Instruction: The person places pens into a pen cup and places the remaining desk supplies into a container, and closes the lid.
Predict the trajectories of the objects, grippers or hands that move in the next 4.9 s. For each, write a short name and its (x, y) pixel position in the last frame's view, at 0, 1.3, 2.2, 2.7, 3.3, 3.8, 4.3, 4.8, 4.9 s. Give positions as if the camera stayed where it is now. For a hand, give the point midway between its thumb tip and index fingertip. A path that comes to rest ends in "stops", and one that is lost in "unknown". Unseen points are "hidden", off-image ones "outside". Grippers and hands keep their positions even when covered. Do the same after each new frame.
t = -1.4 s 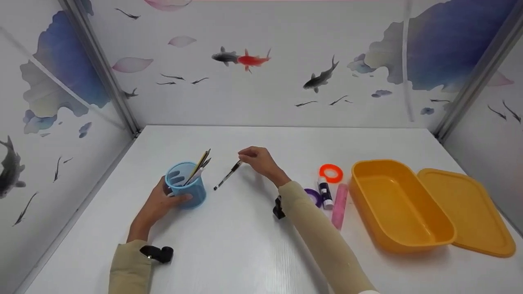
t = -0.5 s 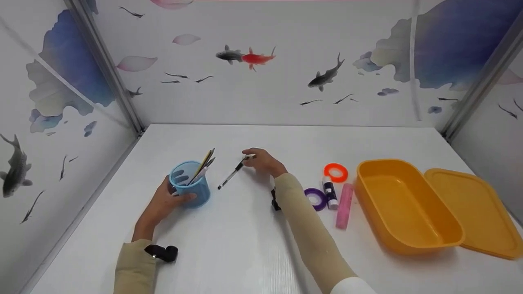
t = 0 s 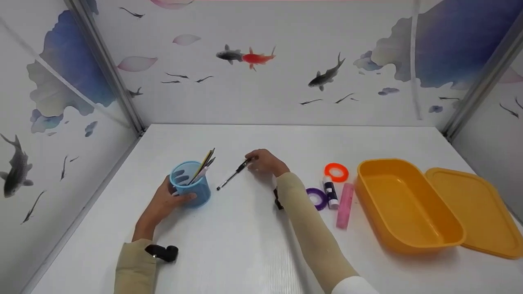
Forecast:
black and clear pen: (234, 174) (233, 166) (241, 169) (230, 163) (211, 162) (204, 170) (198, 177) stops
right hand: (252, 164) (250, 153) (257, 149) (254, 145) (236, 148) (220, 159) (209, 169) (206, 174) (207, 175)

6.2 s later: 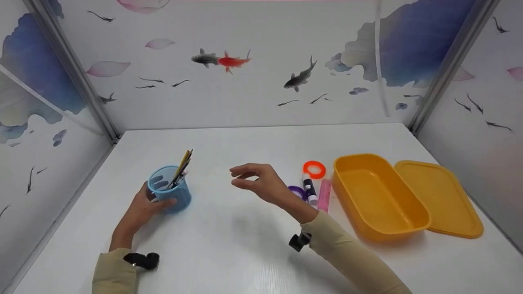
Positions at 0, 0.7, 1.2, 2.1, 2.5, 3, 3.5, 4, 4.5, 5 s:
left hand: (172, 188) (172, 189) (171, 189) (172, 190) (168, 194) (148, 187) (154, 167) (189, 165) (217, 167) (249, 178)
right hand: (236, 178) (300, 170) (344, 164) (401, 165) (405, 178) (405, 184) stops

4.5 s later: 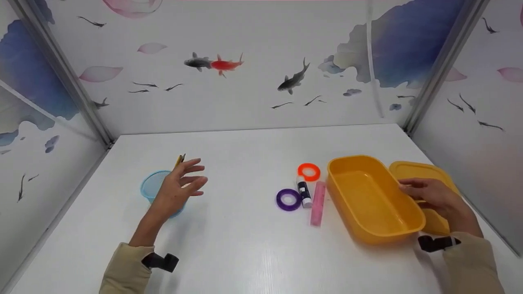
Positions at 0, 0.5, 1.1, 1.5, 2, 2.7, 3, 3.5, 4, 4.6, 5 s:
purple tape roll: (288, 199) (288, 199) (288, 199) (288, 199) (288, 199) (289, 199) (289, 199) (289, 196) (299, 187) (322, 179) (345, 179)
left hand: (209, 171) (243, 182) (268, 185) (282, 188) (290, 191) (291, 197) (293, 196) (293, 194) (303, 185) (326, 177) (349, 178)

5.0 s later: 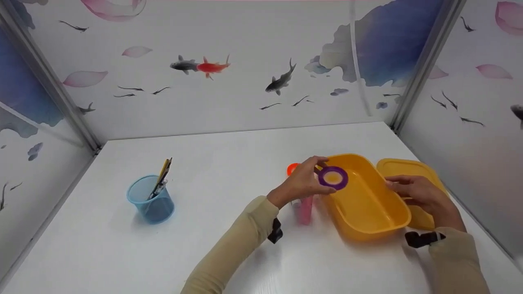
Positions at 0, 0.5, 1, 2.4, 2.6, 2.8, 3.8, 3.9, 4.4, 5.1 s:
purple tape roll: (333, 178) (358, 188) (362, 195) (359, 216) stops
left hand: (336, 177) (361, 187) (366, 194) (350, 183) (338, 175) (325, 171) (300, 176) (299, 176) (296, 179) (298, 184)

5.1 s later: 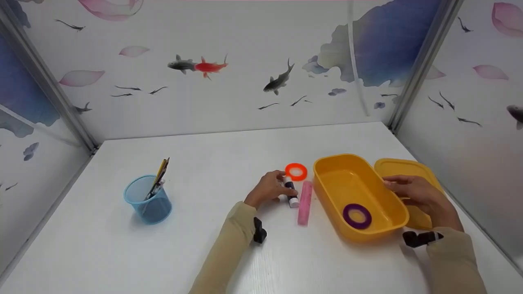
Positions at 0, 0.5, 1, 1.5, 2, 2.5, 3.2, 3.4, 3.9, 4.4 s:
black and white glue stick: (291, 192) (287, 192) (284, 188) (289, 180) (304, 174) (324, 175) (347, 187) (347, 188) (350, 199) (373, 198)
left hand: (295, 184) (293, 185) (290, 180) (295, 173) (309, 165) (328, 166) (352, 178) (352, 179) (354, 178) (339, 172)

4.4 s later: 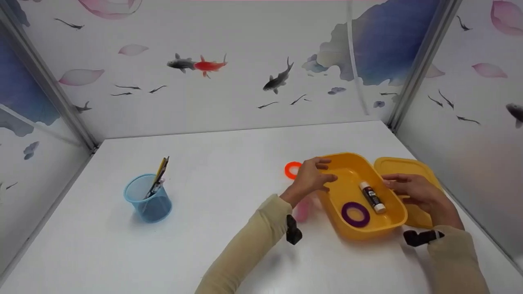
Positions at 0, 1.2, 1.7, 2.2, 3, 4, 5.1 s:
pink translucent tube: (303, 207) (305, 201) (303, 202) (304, 200) (312, 185) (343, 177) (359, 193)
left hand: (338, 171) (311, 189) (309, 190) (309, 185) (317, 171) (344, 164) (354, 175)

